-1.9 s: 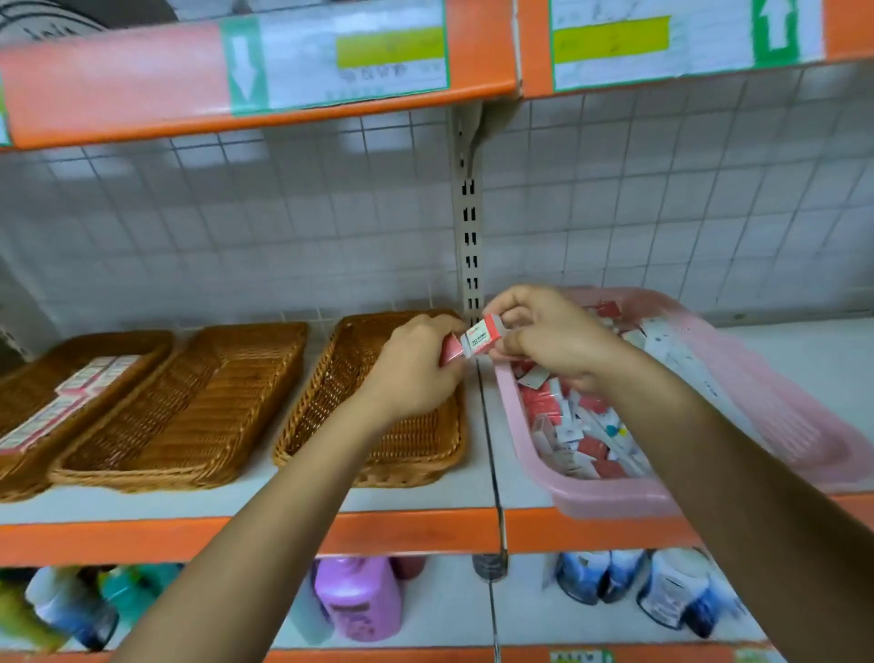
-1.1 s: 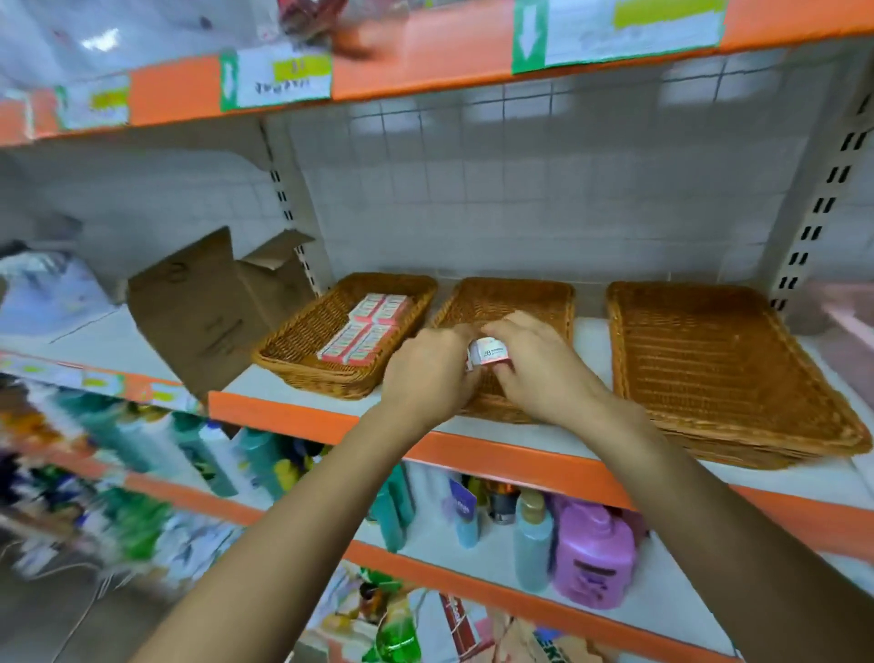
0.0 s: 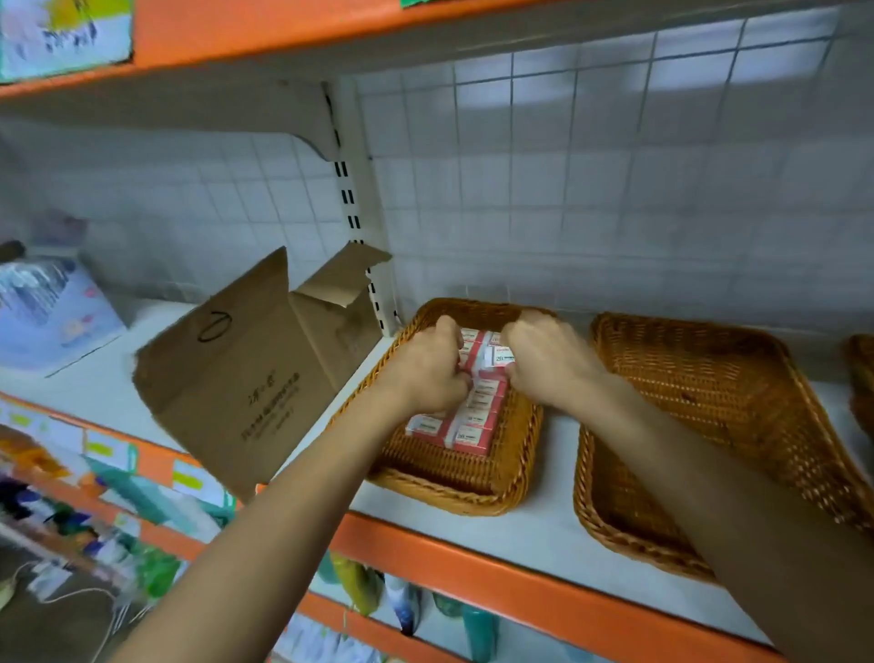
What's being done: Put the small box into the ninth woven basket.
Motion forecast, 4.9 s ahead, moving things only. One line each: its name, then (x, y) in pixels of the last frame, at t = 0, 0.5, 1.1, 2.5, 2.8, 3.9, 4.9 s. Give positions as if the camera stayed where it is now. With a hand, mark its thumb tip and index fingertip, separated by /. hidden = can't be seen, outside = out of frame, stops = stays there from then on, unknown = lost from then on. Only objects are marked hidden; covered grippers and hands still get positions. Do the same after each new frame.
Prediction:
small red and white box: hidden (452, 346) (452, 347) (464, 338) (452, 344) (454, 371) hidden
small red and white box: (497, 357) (485, 370) (481, 376) hidden hidden (485, 379) hidden
left hand: (469, 374)/(459, 342) (454, 356)/(460, 329) (458, 352)/(463, 322) (464, 340)/(459, 319) (449, 351)/(465, 316) (440, 369)/(445, 349) (560, 367)/(560, 344)
right hand: (505, 365)/(508, 347) (480, 375)/(491, 350) (483, 378)/(491, 363) (455, 355)/(481, 342) (471, 367)/(477, 340) (487, 379)/(494, 366) (569, 370)/(584, 344)

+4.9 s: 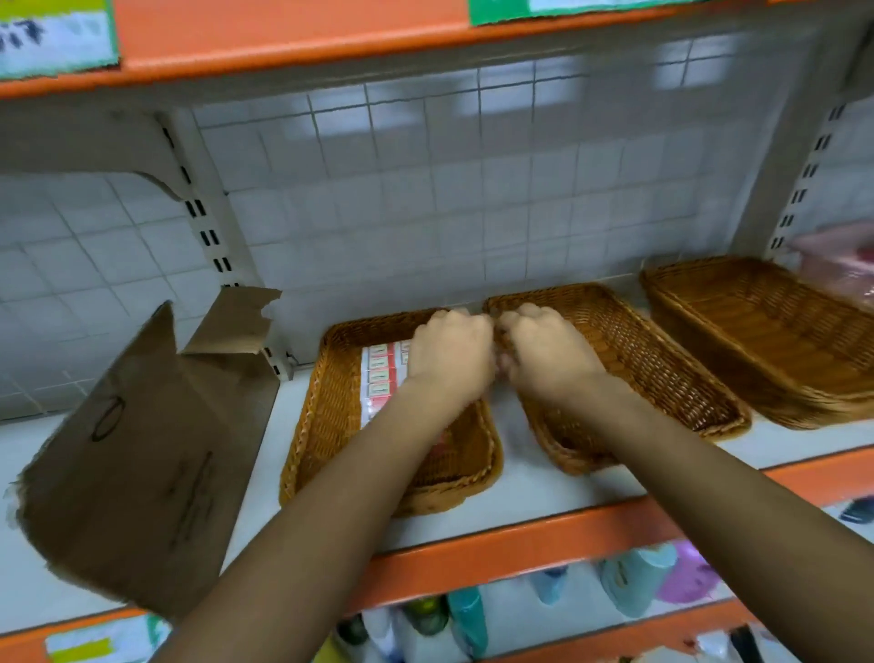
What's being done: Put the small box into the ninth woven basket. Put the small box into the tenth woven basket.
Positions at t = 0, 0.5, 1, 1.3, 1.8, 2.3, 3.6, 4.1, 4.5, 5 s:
small red and white box: hidden hidden hidden hidden hidden outside (732, 391) hidden hidden hidden
small red and white box: hidden hidden hidden hidden hidden outside (779, 373) (583, 394) (486, 354) (433, 345)
left hand: (490, 345)/(480, 328) outside/(868, 326) outside outside outside outside (787, 387)/(746, 376) (581, 404)/(544, 382) (491, 362)/(458, 340) (428, 362)/(416, 331)
right hand: (497, 346)/(497, 322) outside outside outside outside outside (756, 382)/(761, 353) (595, 403)/(574, 367) (480, 337)/(470, 348) (426, 346)/(422, 321)

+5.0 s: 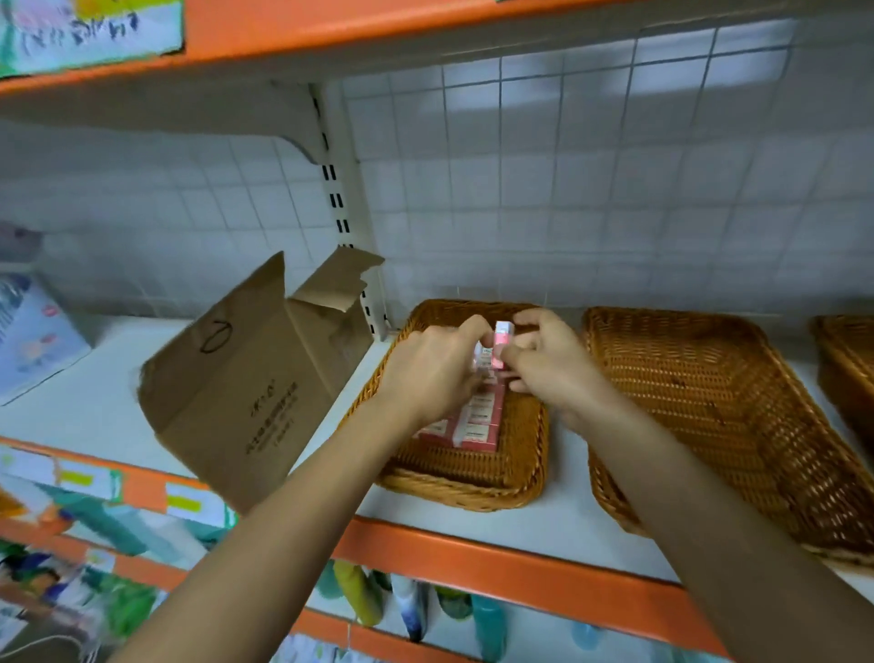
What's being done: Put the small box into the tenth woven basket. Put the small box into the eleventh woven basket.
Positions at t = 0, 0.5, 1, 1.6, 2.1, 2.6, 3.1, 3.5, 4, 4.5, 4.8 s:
small red and white box: hidden (452, 357) (447, 355) (440, 345) (452, 349) (448, 360) (449, 387) (451, 387) (451, 387) hidden hidden
small red and white box: (503, 343) (486, 375) (477, 390) (477, 392) (478, 390) (478, 390) (478, 390) (478, 390) (478, 390) hidden hidden
left hand: (493, 359)/(489, 325) (455, 373)/(456, 341) (448, 358)/(455, 330) (443, 338)/(442, 331) (440, 352)/(443, 338) (446, 365)/(448, 332) (439, 388)/(445, 358) (437, 389)/(445, 360) (437, 386)/(444, 362) (495, 371)/(492, 344) (744, 393)/(729, 360)
right hand: (496, 343)/(501, 316) (483, 380)/(490, 354) (482, 389)/(485, 365) (469, 391)/(478, 366) (457, 352)/(462, 334) (474, 369)/(477, 333) (487, 394)/(491, 366) (484, 393)/(488, 365) (485, 395)/(489, 365) (510, 382)/(517, 350) (751, 408)/(755, 369)

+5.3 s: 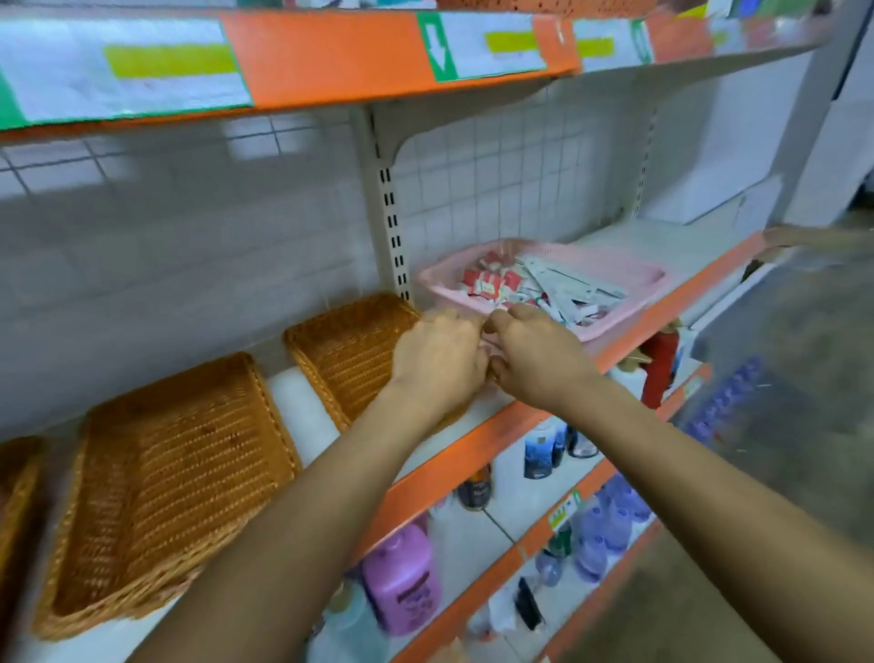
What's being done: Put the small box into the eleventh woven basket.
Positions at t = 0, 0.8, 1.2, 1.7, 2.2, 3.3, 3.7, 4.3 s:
small red and white box: hidden hidden hidden hidden hidden (269, 478) (106, 535) outside
small red and white box: hidden hidden hidden hidden (503, 247) (313, 436) (164, 486) outside
left hand: (481, 342)/(471, 324) (484, 286)/(488, 277) (493, 274)/(495, 268) (487, 264)/(477, 265) (472, 251)/(474, 256) (307, 469)/(290, 449) (150, 516)/(135, 496) outside
right hand: (493, 347)/(490, 325) (529, 287)/(521, 276) (504, 274)/(510, 278) (497, 262)/(497, 268) (494, 240)/(493, 240) (323, 455)/(287, 432) (161, 489)/(129, 482) outside

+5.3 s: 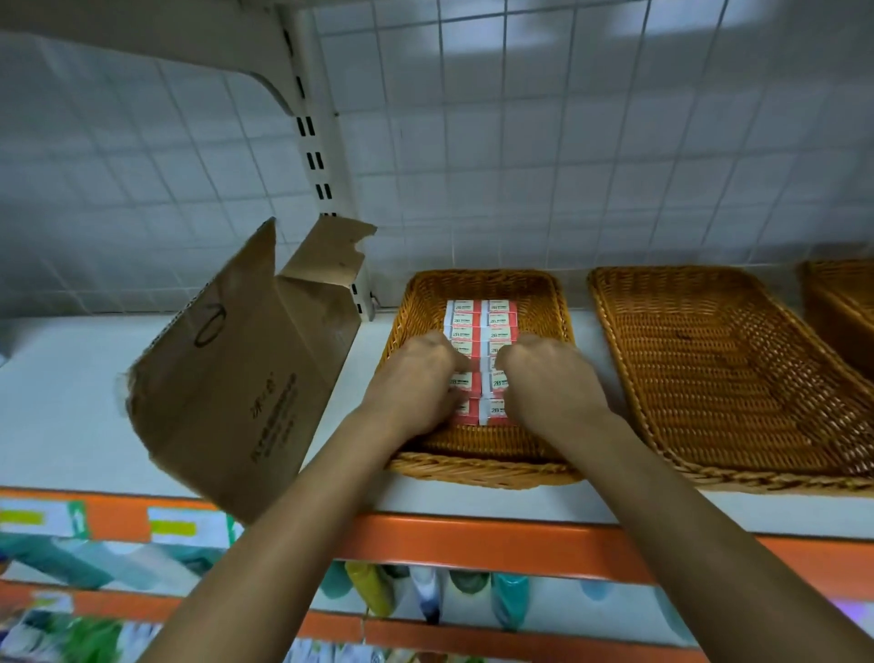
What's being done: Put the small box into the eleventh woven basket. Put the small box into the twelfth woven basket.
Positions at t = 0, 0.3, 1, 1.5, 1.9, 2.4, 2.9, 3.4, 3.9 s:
left hand: (469, 387)/(475, 348) (466, 384)/(460, 333) (457, 377)/(453, 351) (453, 375)/(453, 356) (480, 408)/(461, 356) (466, 411)/(462, 355) (543, 347)/(530, 325) outside outside
right hand: (495, 385)/(500, 356) (488, 387)/(494, 353) (487, 384)/(493, 350) (490, 384)/(493, 347) (483, 391)/(493, 353) (489, 391)/(495, 345) (563, 358)/(556, 324) outside outside

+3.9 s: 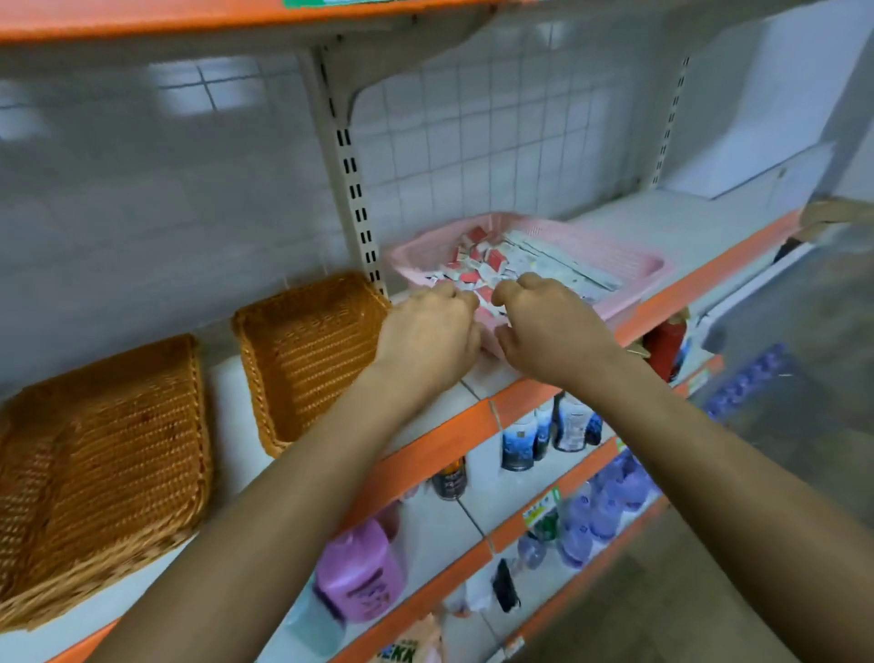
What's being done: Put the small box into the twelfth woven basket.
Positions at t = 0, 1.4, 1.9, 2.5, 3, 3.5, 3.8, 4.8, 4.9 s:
small red and white box: hidden hidden (485, 253) (473, 266) (340, 370) (93, 575) outside outside outside
small red and white box: hidden hidden (500, 233) (510, 248) (376, 345) (170, 503) (35, 537) outside outside
right hand: (493, 321)/(496, 288) (470, 281)/(465, 271) (489, 251)/(498, 248) (499, 234)/(498, 246) (374, 346)/(358, 336) (187, 539)/(116, 514) (26, 585)/outside outside outside

